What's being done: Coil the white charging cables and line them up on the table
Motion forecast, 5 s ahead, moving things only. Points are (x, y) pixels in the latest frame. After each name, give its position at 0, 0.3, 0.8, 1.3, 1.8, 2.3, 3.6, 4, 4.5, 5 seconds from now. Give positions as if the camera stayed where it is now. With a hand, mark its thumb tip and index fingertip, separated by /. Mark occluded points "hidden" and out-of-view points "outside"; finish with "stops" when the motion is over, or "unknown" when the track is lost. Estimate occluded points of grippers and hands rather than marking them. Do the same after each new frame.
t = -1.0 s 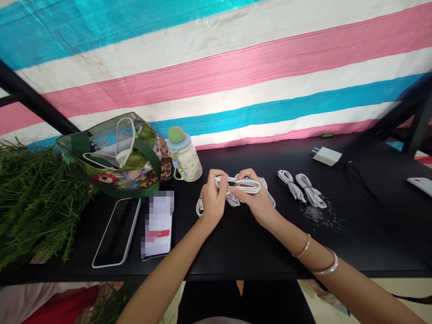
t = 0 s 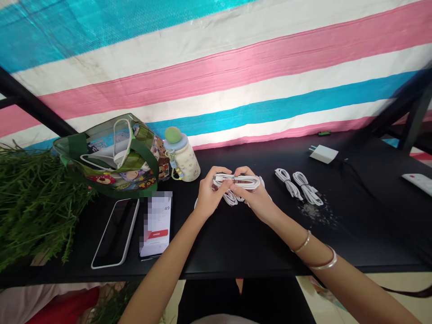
left hand: (232, 178)/(230, 176) (228, 176)/(227, 178) (231, 181)/(232, 182) (229, 179)/(231, 180) (227, 180)/(230, 181) (229, 182)/(232, 183) (231, 184)/(232, 182) (232, 184)/(231, 182) (237, 193)/(234, 181) (240, 193)/(234, 185)
right hand: (229, 185)/(235, 178) (234, 182)/(231, 178) (231, 183)/(234, 182) (231, 179)/(235, 181) (231, 184)/(235, 185) stops

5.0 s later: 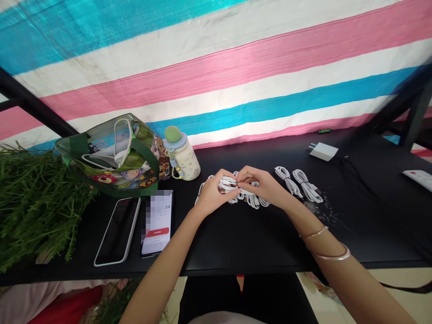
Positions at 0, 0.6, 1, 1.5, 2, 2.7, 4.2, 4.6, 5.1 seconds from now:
white charging cable: (234, 184) (234, 184) (234, 183) (235, 184) (235, 185) (235, 183) (233, 184) (233, 183) (244, 173)
left hand: (240, 190)/(234, 183) (237, 188)/(234, 181) (237, 187)/(234, 181) (239, 189)/(235, 184) (239, 190)/(233, 186) (236, 182)/(233, 183) (233, 180)/(231, 184) (232, 177)/(231, 180) (225, 175)/(229, 168)
right hand: (235, 184)/(237, 183) (234, 181)/(237, 184) (235, 183)/(238, 186) (235, 185)/(237, 183) (236, 185)/(237, 183) (239, 182)/(238, 188) (233, 183)/(232, 186) (233, 180)/(231, 181) (248, 165)/(249, 164)

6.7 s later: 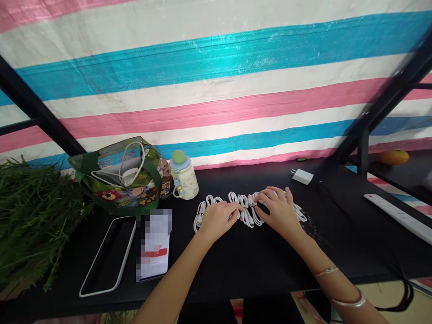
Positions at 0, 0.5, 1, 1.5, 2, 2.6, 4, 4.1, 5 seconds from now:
white charging cable: (256, 211) (256, 209) (243, 202) (240, 205) (240, 207) (242, 206) (246, 204) (246, 205) (244, 212)
left hand: (232, 210)/(241, 213) (233, 210)/(240, 216) (229, 197)/(237, 194) (232, 200)/(235, 200) (229, 201)/(233, 203) (231, 199)/(234, 204) (235, 201)/(238, 205) (235, 201)/(237, 205) (238, 205)/(245, 205)
right hand: (257, 201)/(254, 202) (257, 201)/(253, 205) (245, 194)/(242, 197) (239, 199)/(237, 203) (238, 200)/(238, 202) (241, 197)/(245, 198) stops

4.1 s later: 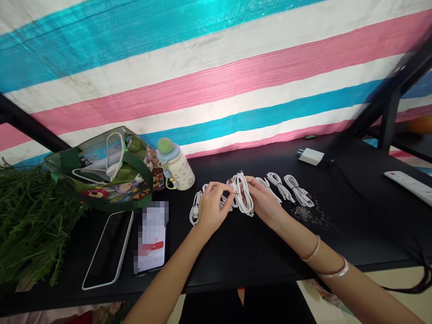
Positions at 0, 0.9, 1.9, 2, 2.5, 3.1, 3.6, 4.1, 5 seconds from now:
white charging cable: (242, 194) (240, 204) (247, 217) (248, 217) (245, 220) (237, 212) (237, 204) (240, 205) (240, 213)
black twist tie: hidden (241, 186) (250, 182) (250, 182) (241, 187) (255, 180) (263, 180) (252, 184) (243, 190)
left hand: (230, 192)/(233, 195) (233, 196)/(242, 196) (234, 206)/(246, 211) (233, 206)/(242, 212) (235, 209)/(240, 216) (222, 209)/(227, 220) (223, 198)/(234, 198) (236, 204)/(239, 207) (242, 206)/(244, 215)
right hand: (238, 182)/(240, 183) (236, 185)/(241, 186) (245, 179)/(251, 179) (245, 179)/(250, 180) (244, 185)/(239, 192) (256, 178)/(255, 178) (259, 174)/(265, 176) (249, 179)/(251, 181) (247, 186)/(241, 194)

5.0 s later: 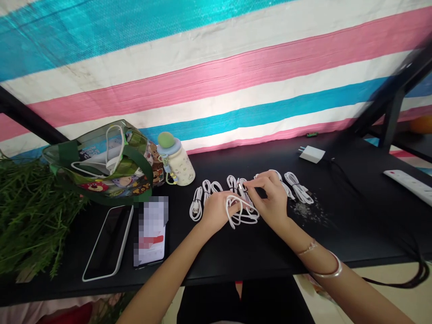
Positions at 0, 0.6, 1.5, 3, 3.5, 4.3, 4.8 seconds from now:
white charging cable: (240, 208) (245, 215) (245, 216) (239, 199) (242, 197) (250, 210) (251, 215)
black twist tie: (244, 185) (263, 169) hidden hidden hidden hidden hidden
left hand: (242, 202)/(244, 211) (246, 209)/(250, 212) (248, 203)/(243, 208) (237, 193)/(241, 192) (244, 203)/(248, 189) (251, 213)/(253, 192) (243, 199)/(253, 198)
right hand: (248, 181)/(242, 189) (262, 169)/(260, 169) (252, 180)/(244, 175) (249, 175)/(250, 181) (269, 163)/(266, 171) (301, 154)/(293, 166) (307, 151)/(306, 167)

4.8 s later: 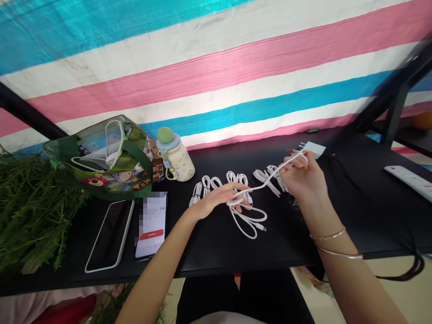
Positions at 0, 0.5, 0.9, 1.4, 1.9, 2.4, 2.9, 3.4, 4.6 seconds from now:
white charging cable: (250, 209) (248, 214) (240, 213) (235, 206) (235, 201) (230, 201) (231, 201) (231, 201) (233, 195)
left hand: (241, 193)/(252, 193) (245, 207)/(247, 204) (234, 190)/(242, 186) (227, 179)/(227, 179) (222, 172)/(226, 174) (212, 166)/(215, 168) (215, 168)/(218, 167) (217, 171)/(219, 168) (227, 179)/(231, 178)
right hand: (306, 146)/(305, 162) (318, 145)/(311, 159) (275, 153)/(274, 164) (245, 175)/(242, 178) (250, 168)/(243, 169) (235, 189)/(232, 189) (239, 191)/(236, 186) (243, 184)/(237, 186) (246, 172)/(248, 171)

